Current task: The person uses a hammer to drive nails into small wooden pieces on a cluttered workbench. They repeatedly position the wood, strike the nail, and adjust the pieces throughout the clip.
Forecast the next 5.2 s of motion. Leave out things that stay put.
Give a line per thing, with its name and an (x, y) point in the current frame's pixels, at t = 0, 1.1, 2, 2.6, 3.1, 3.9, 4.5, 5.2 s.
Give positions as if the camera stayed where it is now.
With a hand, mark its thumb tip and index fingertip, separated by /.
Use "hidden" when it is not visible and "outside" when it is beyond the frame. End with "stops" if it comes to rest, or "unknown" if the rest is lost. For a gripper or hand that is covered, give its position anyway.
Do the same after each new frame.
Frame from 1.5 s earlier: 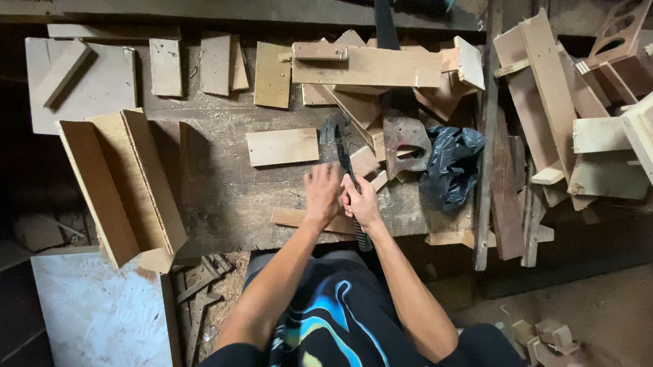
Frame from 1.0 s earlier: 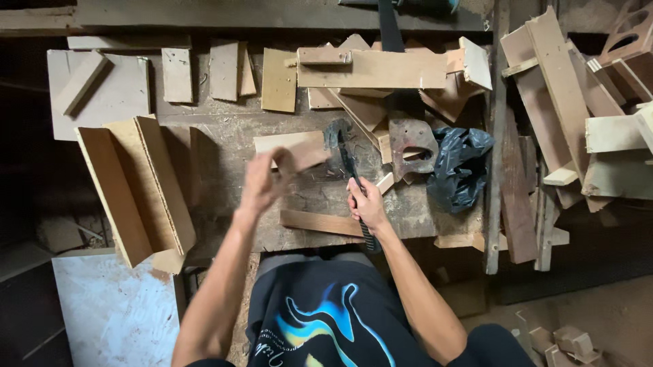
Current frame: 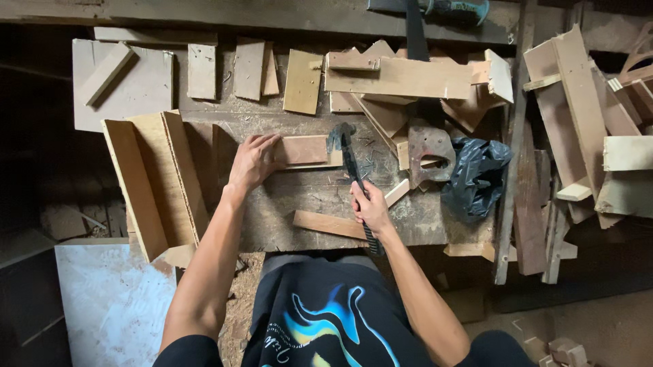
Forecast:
claw hammer with black handle: (354, 172) (350, 173) (351, 173) (378, 177) (386, 183) (380, 180) (367, 185) (372, 183)
left hand: (281, 167)/(278, 135) (279, 168)/(276, 139) (286, 168)/(285, 136) (331, 184)/(326, 172) (363, 167)/(361, 160) (333, 166)/(323, 137) (302, 167)/(301, 134) (302, 167)/(302, 134)
right hand: (353, 186)/(352, 195) (351, 187)/(350, 196) (360, 183)/(350, 194) (369, 186)/(373, 202) (376, 191)/(378, 206) (371, 190)/(377, 208) (357, 192)/(364, 211) (361, 192)/(368, 209)

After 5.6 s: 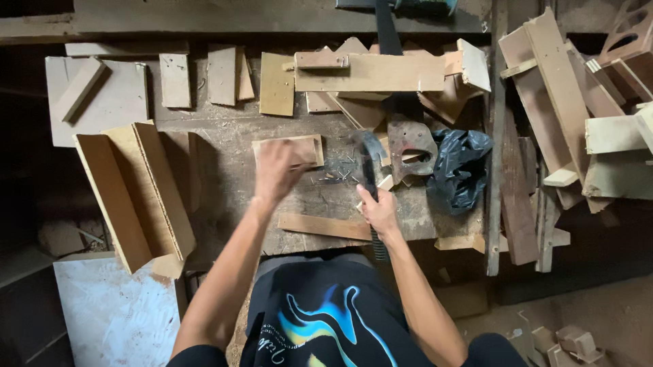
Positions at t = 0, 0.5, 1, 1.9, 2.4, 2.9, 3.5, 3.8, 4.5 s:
claw hammer with black handle: (368, 176) (389, 182) (373, 178) (348, 177) (337, 178) (327, 180) (318, 180) (318, 179) (357, 183)
left hand: (310, 168)/(300, 147) (346, 175)/(341, 169) (345, 173)/(340, 170) (294, 184)/(295, 178) (285, 171)/(280, 163) (288, 154)/(281, 149) (286, 152)/(279, 150) (288, 152)/(281, 149) (334, 179)/(331, 172)
right hand: (359, 188)/(365, 205) (378, 192)/(383, 208) (364, 189)/(370, 204) (341, 188)/(349, 204) (332, 191)/(342, 208) (322, 195)/(333, 212) (319, 189)/(323, 211) (318, 187)/(323, 207) (358, 193)/(352, 211)

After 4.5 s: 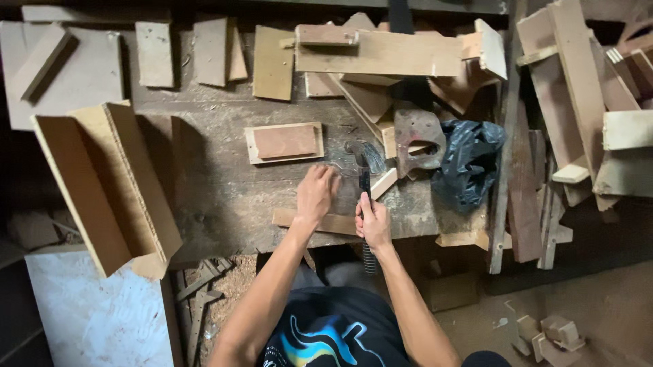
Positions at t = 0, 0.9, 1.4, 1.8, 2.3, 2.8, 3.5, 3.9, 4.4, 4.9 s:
claw hammer with black handle: (364, 183) (373, 183) (332, 174) (327, 172) (321, 174) (318, 179) (320, 179) (313, 173) (312, 172) (319, 176)
small metal nail: hidden (328, 148) (279, 143) (281, 142) (285, 142) stops
left hand: (340, 179)/(336, 172) (326, 155)/(326, 148) (279, 141)/(274, 139) (283, 146)/(279, 141) (285, 144)/(277, 140) (285, 145)/(277, 141) (286, 146)/(276, 141) (286, 148)/(277, 144) (288, 149)/(277, 143) (291, 150)/(285, 142)
right hand: (365, 195)/(358, 214) (373, 193)/(365, 211) (335, 186)/(332, 207) (329, 184)/(327, 206) (323, 187)/(325, 208) (317, 188)/(324, 209) (317, 187)/(327, 202) (314, 185)/(326, 204) (314, 186)/(325, 201) (319, 189)/(330, 206)

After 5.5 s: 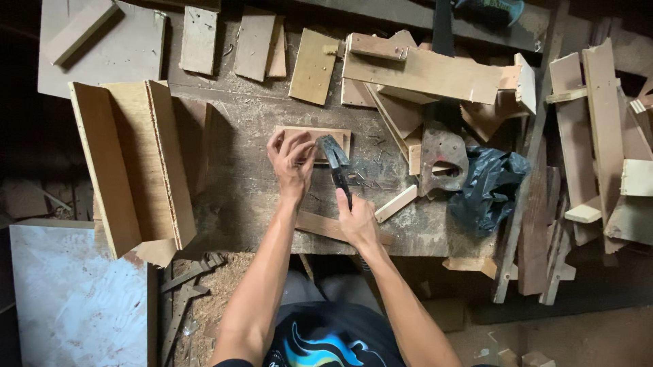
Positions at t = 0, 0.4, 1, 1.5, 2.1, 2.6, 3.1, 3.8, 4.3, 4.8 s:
right hand: (340, 191)/(347, 213) (338, 188)/(344, 209) (338, 188)/(345, 207) (343, 185)/(347, 203) (347, 189)/(349, 208) (341, 196)/(342, 212) (334, 196)/(337, 214) (329, 194)/(334, 210) (335, 193)/(340, 210) (335, 194)/(340, 212)

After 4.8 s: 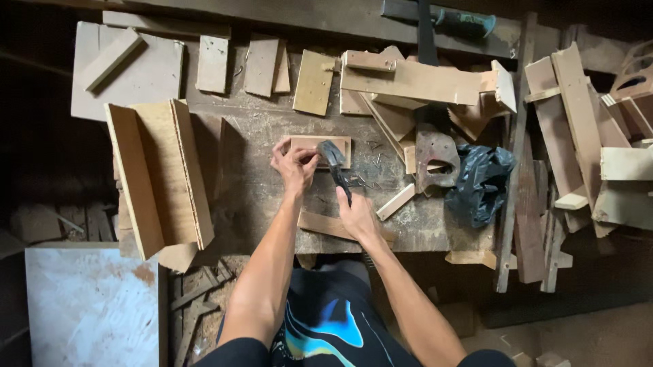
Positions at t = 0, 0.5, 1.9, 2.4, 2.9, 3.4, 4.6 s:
right hand: (339, 191)/(345, 209) (352, 189)/(352, 211) (339, 191)/(345, 212) (345, 191)/(347, 210) (345, 192)/(347, 212) (343, 189)/(345, 211) (334, 187)/(342, 206)

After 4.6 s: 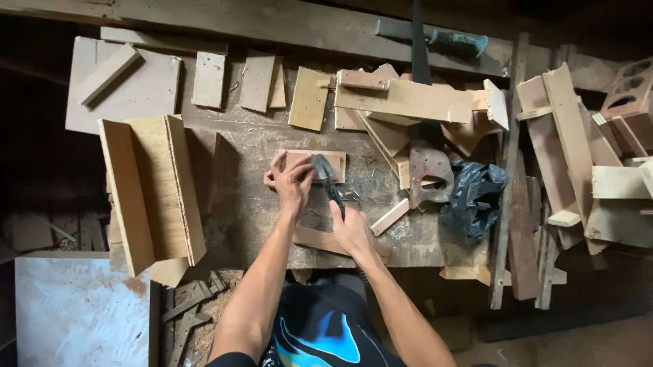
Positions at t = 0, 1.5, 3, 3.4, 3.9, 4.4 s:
claw hammer with black handle: (332, 192) (349, 187) (336, 192) stops
right hand: (331, 203)/(340, 221) (349, 204)/(352, 219) (337, 205)/(342, 224) stops

